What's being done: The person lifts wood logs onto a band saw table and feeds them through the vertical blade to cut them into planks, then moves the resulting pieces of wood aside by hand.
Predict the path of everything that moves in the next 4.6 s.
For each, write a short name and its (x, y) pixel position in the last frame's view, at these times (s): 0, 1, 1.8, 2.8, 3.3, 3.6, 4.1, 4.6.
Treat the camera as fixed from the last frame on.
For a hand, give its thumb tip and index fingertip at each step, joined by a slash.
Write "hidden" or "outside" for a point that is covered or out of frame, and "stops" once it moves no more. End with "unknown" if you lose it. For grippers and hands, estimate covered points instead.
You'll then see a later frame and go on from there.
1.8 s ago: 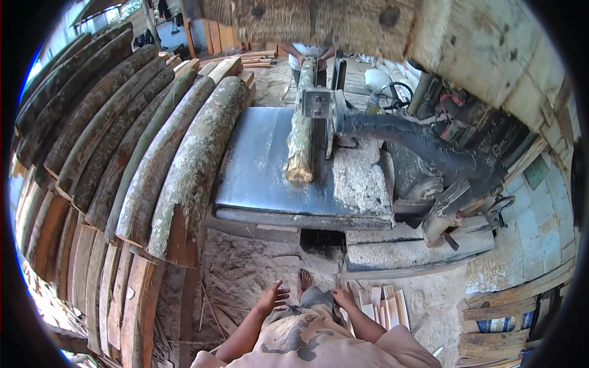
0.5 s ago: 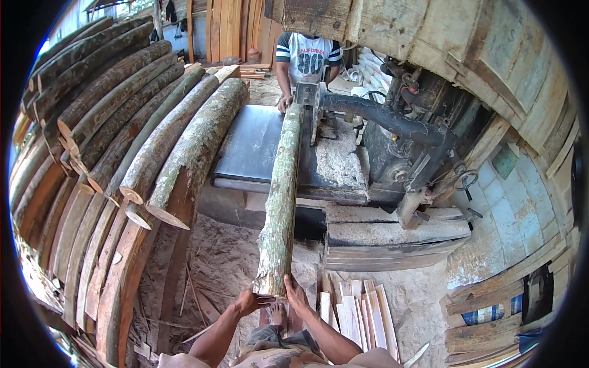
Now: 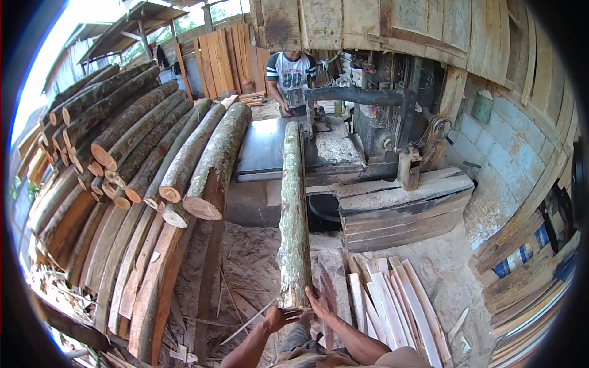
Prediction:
mossy log, sawn down to a narrow timber: (294, 207) (298, 131) (298, 131) (298, 131) (298, 131) (306, 129) (305, 137) (314, 176)
long bark slab with a pale sawn face: hidden (356, 262) (383, 350) hidden hidden hidden hidden hidden
left hand: (282, 301)/(297, 304) (298, 190)/(298, 194) (329, 284)/(329, 283) (282, 259)/(282, 263) (289, 190)/(293, 196) (293, 176)/(302, 188) (298, 208)/(313, 213) (303, 265)/(322, 272)
right hand: (310, 289)/(310, 287) outside outside (336, 243)/(338, 244) (329, 178)/(333, 185) (320, 159)/(324, 166) (319, 194)/(321, 199) (331, 258)/(331, 259)

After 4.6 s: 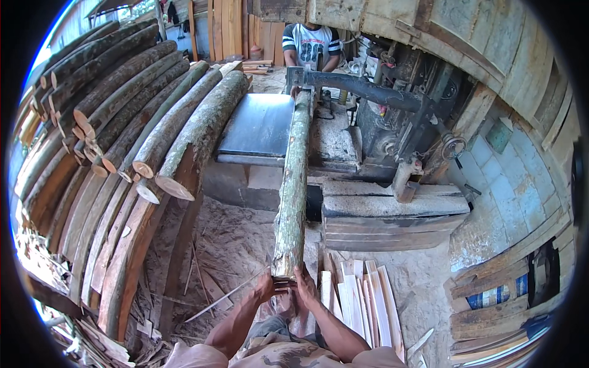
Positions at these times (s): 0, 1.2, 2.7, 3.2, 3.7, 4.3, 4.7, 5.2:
mossy log, sawn down to a narrow timber: (294, 179) (258, 155) (278, 84) (278, 84) (278, 84) (284, 107) (283, 109) (278, 138)
left hand: (269, 266)/(289, 276) (223, 293)/(227, 291) outside (249, 271)/(247, 269) (258, 214)/(257, 216) (268, 153)/(265, 155) (270, 173)/(266, 174) (261, 215)/(257, 211)
right hand: (299, 269)/(300, 265) (283, 221)/(279, 220) (273, 245)/(275, 243) (320, 312)/(322, 315) (312, 201)/(312, 201) (295, 150)/(299, 155) (281, 173)/(288, 176) (273, 217)/(283, 213)

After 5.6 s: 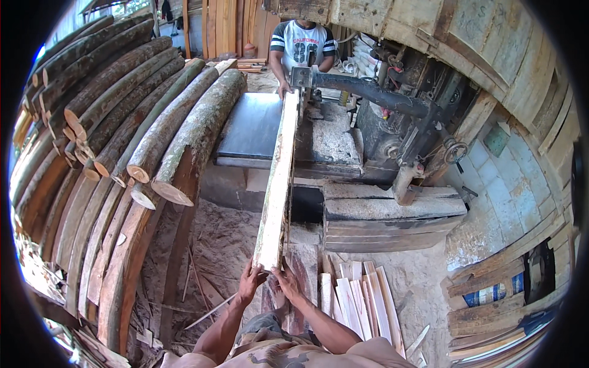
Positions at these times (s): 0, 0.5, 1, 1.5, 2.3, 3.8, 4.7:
mossy log, sawn down to a narrow timber: (280, 175) (276, 234) (276, 220) (281, 134) (281, 134) (284, 153) (270, 268)
pale sawn plank: hidden (294, 228) (295, 194) (292, 261) (359, 343) stops
pale sawn plank: hidden hidden hidden hidden hidden (293, 146) (287, 277)
left hand: (259, 267)/(256, 258) (252, 324)/(252, 313) (266, 324)/(258, 317) (227, 213)/(224, 207) (223, 312)/(222, 311) (266, 221)/(271, 225) (265, 350)/(264, 343)
right hand: (274, 270)/(286, 256) (269, 331)/(278, 314) (305, 296)/(308, 294) (290, 230)/(314, 218) (311, 350)/(313, 361) (290, 223)/(292, 222) (288, 358)/(286, 347)

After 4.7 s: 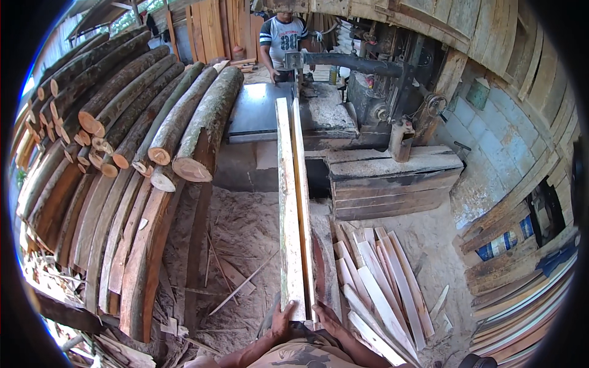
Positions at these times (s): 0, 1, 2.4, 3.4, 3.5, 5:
mossy log, sawn down to a narrow timber: (288, 207) (314, 86) (289, 95) (295, 162) (293, 164) hidden
pale sawn plank: (304, 207) (367, 287) hidden (385, 283) stops
left hand: (291, 304)/(290, 300) (313, 290)/(316, 287) (277, 141)/(286, 155) (279, 236)/(294, 244) (281, 245)/(296, 253) (309, 275)/(306, 273)
right hand: (315, 306)/(312, 298) (397, 355)/(396, 360) (296, 138)/(300, 146) (303, 233)/(302, 232) (305, 246)/(302, 246) outside

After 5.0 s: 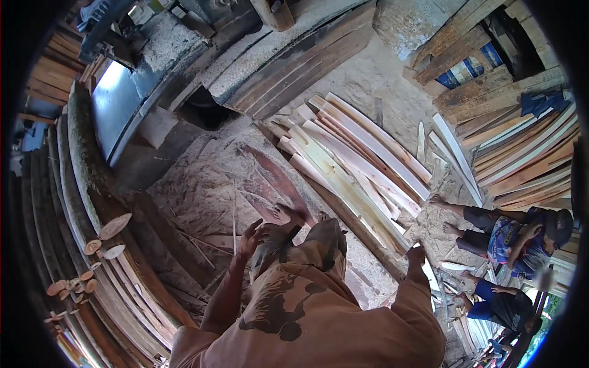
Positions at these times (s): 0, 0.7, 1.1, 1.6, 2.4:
mossy log, sawn down to a narrow timber: hidden (120, 70) (130, 82) (135, 99) (176, 174)
pale yellowish sawn plank: (348, 189) (321, 149) stops
left hand: (259, 229)/(258, 221) (174, 187)/(178, 187) (136, 124)/(143, 126) (168, 157)/(168, 150) (247, 251)/(241, 237)
right hand: (404, 243)/(411, 245) (223, 146)/(227, 143) (147, 110)/(161, 106) (170, 154)/(179, 148) (255, 257)/(250, 239)

